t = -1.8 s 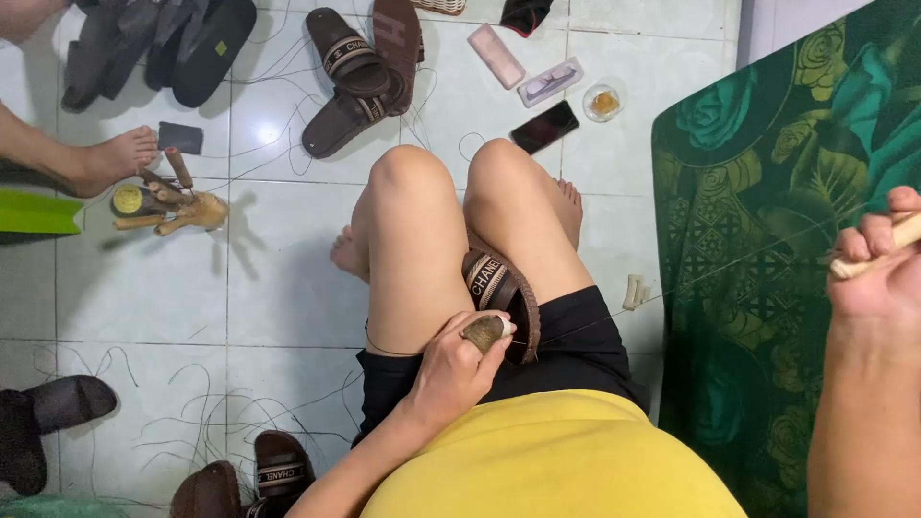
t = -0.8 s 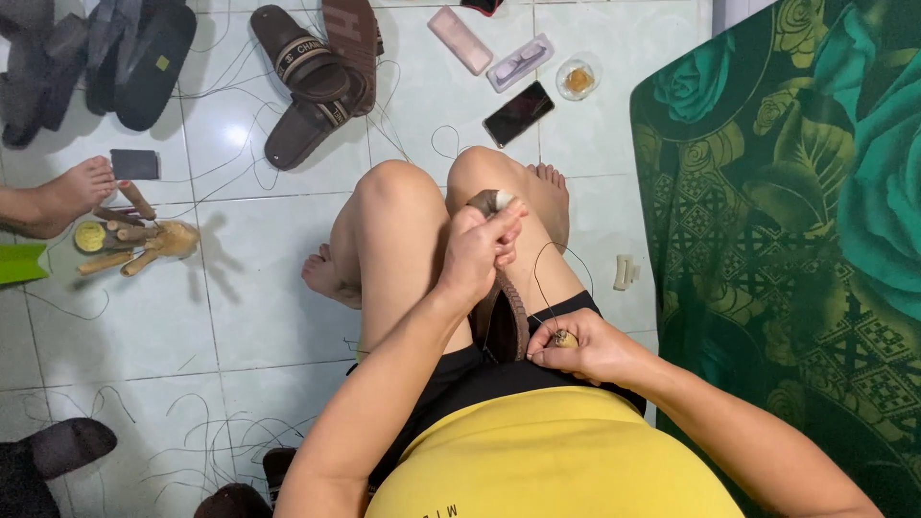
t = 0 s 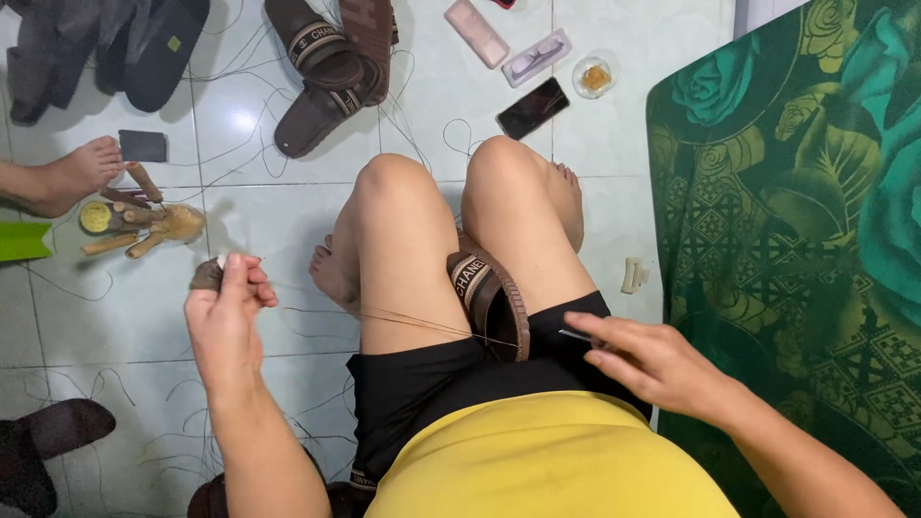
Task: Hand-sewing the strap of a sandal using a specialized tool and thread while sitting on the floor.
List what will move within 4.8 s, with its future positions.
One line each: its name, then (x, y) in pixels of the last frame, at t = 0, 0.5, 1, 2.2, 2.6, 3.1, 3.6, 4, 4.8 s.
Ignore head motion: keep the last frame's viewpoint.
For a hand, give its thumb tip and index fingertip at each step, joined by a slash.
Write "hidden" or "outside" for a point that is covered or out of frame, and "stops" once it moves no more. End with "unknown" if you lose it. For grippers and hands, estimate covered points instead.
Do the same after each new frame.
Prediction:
wooden-handled sewing awl: (602, 344) (580, 351) (576, 345) (568, 341) (617, 350) (578, 346) (551, 357) (553, 356) (561, 356)
dark sewing thread: (410, 321) (395, 314) (395, 314) (397, 330) (395, 337) stops
left hand: (233, 255)/(252, 265) (527, 364)/(509, 301) (532, 358)/(518, 300) (500, 332)/(500, 327) (508, 332)/(506, 313) (502, 360)/(499, 362) (497, 354)/(500, 359) (494, 352)/(495, 369) (499, 349)/(502, 361)
right hand: (593, 352)/(570, 317) (559, 351)/(533, 333) (578, 348)/(536, 330) (554, 338)/(525, 328) (613, 366)/(572, 330) (548, 356)/(548, 355) (542, 365)/(537, 353) (544, 362)/(540, 356) (550, 354)/(536, 365)

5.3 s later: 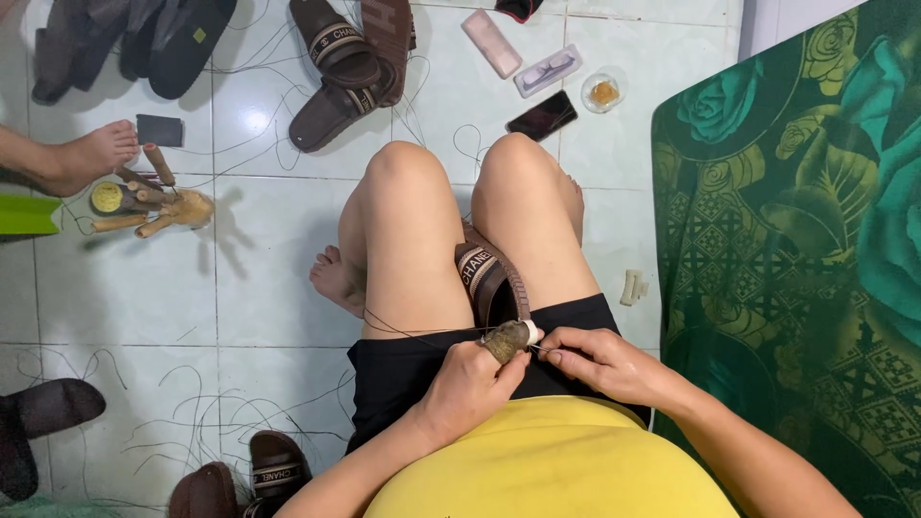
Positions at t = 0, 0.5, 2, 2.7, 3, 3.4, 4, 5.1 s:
brown Chanel slide sandal: (494, 286) (497, 287) (500, 291) (497, 292) (497, 292) (501, 293) (513, 290) (513, 290)
wooden-handled sewing awl: (567, 351) (562, 352) (548, 350) (568, 360) (573, 356) (574, 350) (575, 341) (597, 347)
dark sewing thread: (404, 332) (403, 335) (400, 333) (401, 335) (403, 335) (577, 320) (565, 283) (426, 329)
left hand: (523, 356)/(517, 359) (509, 355)/(508, 351) (505, 350)/(482, 372) (502, 348)/(510, 374) (499, 350)/(502, 359) (497, 339)/(497, 324) (500, 240)/(502, 256) (307, 296)/(284, 281)
right hand: (551, 355)/(545, 366) (546, 355)/(541, 367) (535, 354)/(530, 349) (554, 358)/(556, 364) (561, 353)/(549, 362) unknown

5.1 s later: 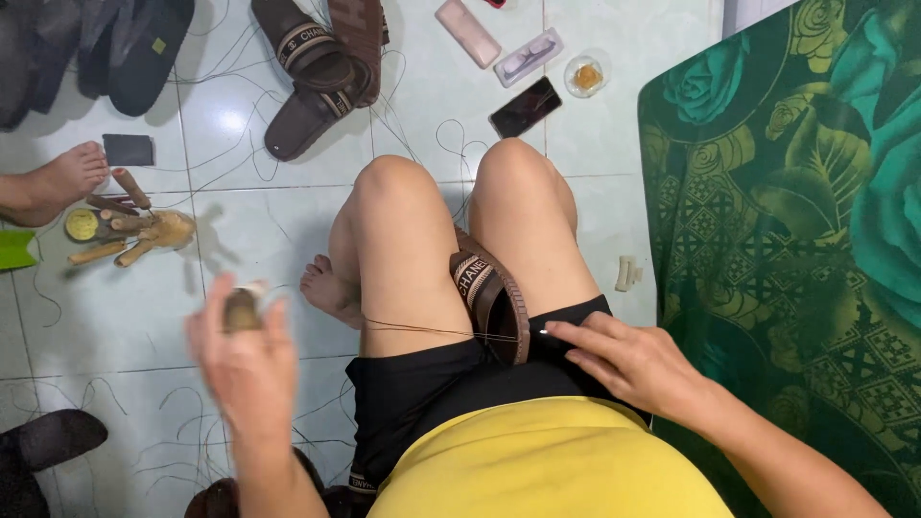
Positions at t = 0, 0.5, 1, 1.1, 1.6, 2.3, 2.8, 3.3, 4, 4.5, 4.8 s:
wooden-handled sewing awl: (587, 341) (576, 346) (571, 343) (567, 342) (570, 345) (588, 346) (588, 348) (562, 357) (761, 277) (570, 331) (567, 332)
dark sewing thread: (414, 329) (393, 328) (393, 328) (393, 328) (394, 337) (396, 341) (405, 336) (399, 331) (570, 299) (532, 309) (516, 286)
left hand: (286, 310)/(259, 297) (531, 364)/(512, 301) (534, 363)/(517, 303) (533, 362)/(516, 302) (497, 362)/(492, 358) (512, 344)/(500, 329) (505, 360)/(497, 356) (502, 351)/(491, 364) (495, 342)/(493, 337) (462, 267)/(469, 275) (486, 194)/(489, 206)
right hand: (577, 354)/(554, 321) (559, 346)/(533, 330) (562, 342)/(531, 330) (553, 341)/(527, 329) (552, 348)/(530, 330) (593, 362)/(550, 332) (557, 357)/(556, 349) (549, 367)/(548, 350) (779, 236)/(776, 200) (543, 346)/(539, 345) (542, 350)/(540, 351)

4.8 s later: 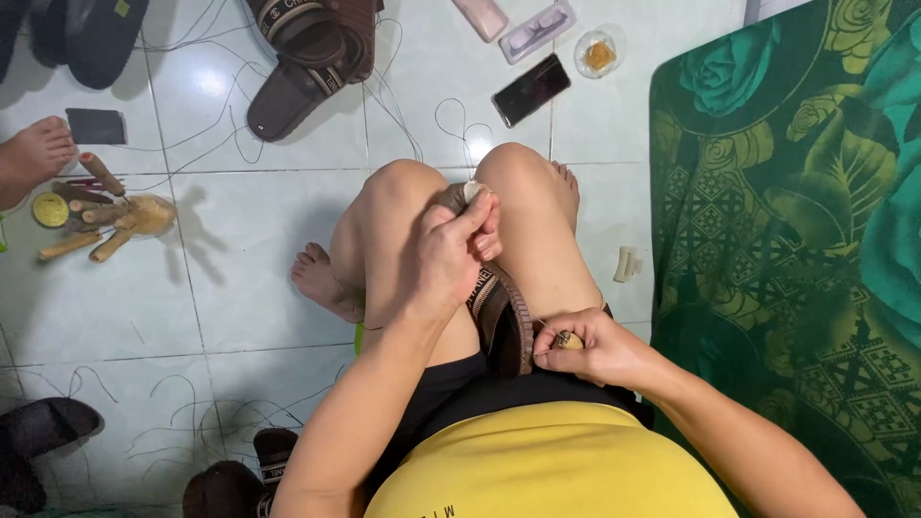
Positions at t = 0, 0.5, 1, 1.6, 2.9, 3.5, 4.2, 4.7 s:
brown Chanel slide sandal: (502, 314) (502, 314) (491, 310) (490, 299) (496, 298) (489, 299) (494, 305) (500, 307)
wooden-handled sewing awl: (567, 341) (588, 342) (575, 352) (572, 351) (572, 346) (586, 352) (550, 361) (751, 280)
dark sewing thread: (518, 295) (479, 341) (387, 318) (387, 318) (393, 332) (400, 336) (398, 334) (577, 317)
left hand: (489, 195)/(492, 207) (435, 335)/(442, 336) (518, 368)/(503, 309) (534, 373)/(516, 309) (510, 356)/(505, 332) (499, 366)/(491, 363) (498, 358)/(502, 375) (494, 349)/(497, 344)
right hand: (541, 359)/(539, 360) (577, 349)/(549, 320) (565, 356)/(529, 335) (571, 350)/(536, 339) (560, 351)/(532, 336) (559, 362)/(555, 345) (543, 367)/(543, 366) (778, 236)/(779, 196)

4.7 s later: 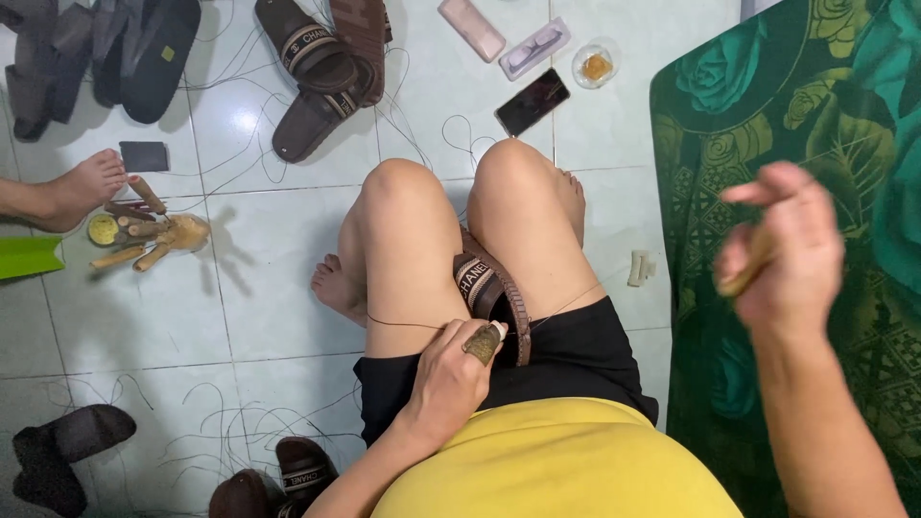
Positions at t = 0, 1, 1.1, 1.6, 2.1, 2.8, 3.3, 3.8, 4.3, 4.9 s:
brown Chanel slide sandal: (492, 294) (492, 287) (492, 287) (492, 287) (491, 292) (488, 294) (496, 271) (492, 275) (495, 273) (487, 269)
wooden-handled sewing awl: (747, 265) (573, 333) (588, 327) (573, 340) (577, 340) (564, 339) (582, 375) (570, 341) (566, 342) (642, 340)
dark sewing thread: (568, 304) (520, 289) (530, 301) (405, 329) (355, 280) (355, 280) (355, 280) (354, 288) (359, 286) (376, 277)
left hand: (494, 341)/(498, 336) (476, 232)/(482, 240) (511, 304)/(518, 304) (324, 304)/(311, 291) (527, 362)/(497, 324) (529, 360)/(509, 302) (530, 362)/(536, 326) (493, 348)/(483, 347) (498, 341)/(507, 337) (508, 326)/(501, 311)
right hand: (770, 219)/(768, 180) (548, 354)/(544, 355) (560, 348)/(552, 348) (566, 351)/(533, 329) (572, 344)/(533, 325) (540, 338)/(524, 331) (566, 372)/(541, 355) (557, 332)/(532, 324) (560, 334)/(528, 325) (628, 352)/(589, 323)

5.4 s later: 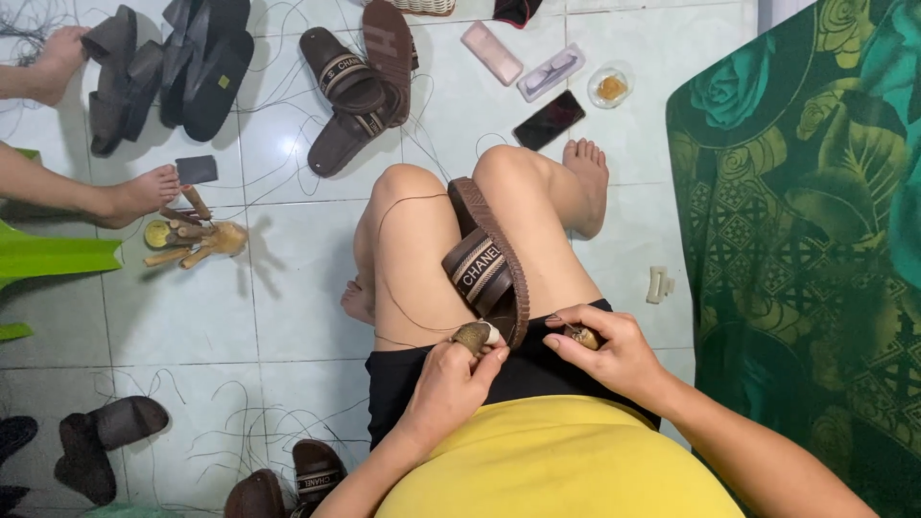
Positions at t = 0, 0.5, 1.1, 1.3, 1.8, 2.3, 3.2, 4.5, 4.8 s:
wooden-handled sewing awl: (580, 335) (607, 342) (560, 360) (557, 343) (844, 247) (567, 330) (577, 330) (573, 330) (568, 334)
dark sewing thread: (381, 273) (378, 275) (377, 278) (376, 278) (382, 284) (397, 264) (425, 272) (416, 281) (416, 281)
left hand: (501, 350)/(499, 346) (506, 345)/(511, 349) (515, 343)/(512, 355) (500, 333)/(499, 360) (492, 332)/(498, 326) (492, 332)/(490, 324) (513, 358)/(509, 359) (536, 341)/(522, 280) (532, 345)/(520, 286)
right hand: (550, 343)/(551, 327) (579, 350)/(577, 351) (545, 376)/(538, 355) (548, 351)/(540, 338) (863, 218)/(853, 192) (542, 344)/(537, 342) (566, 338)/(548, 325) (565, 329)/(536, 319) (550, 331)/(527, 319)

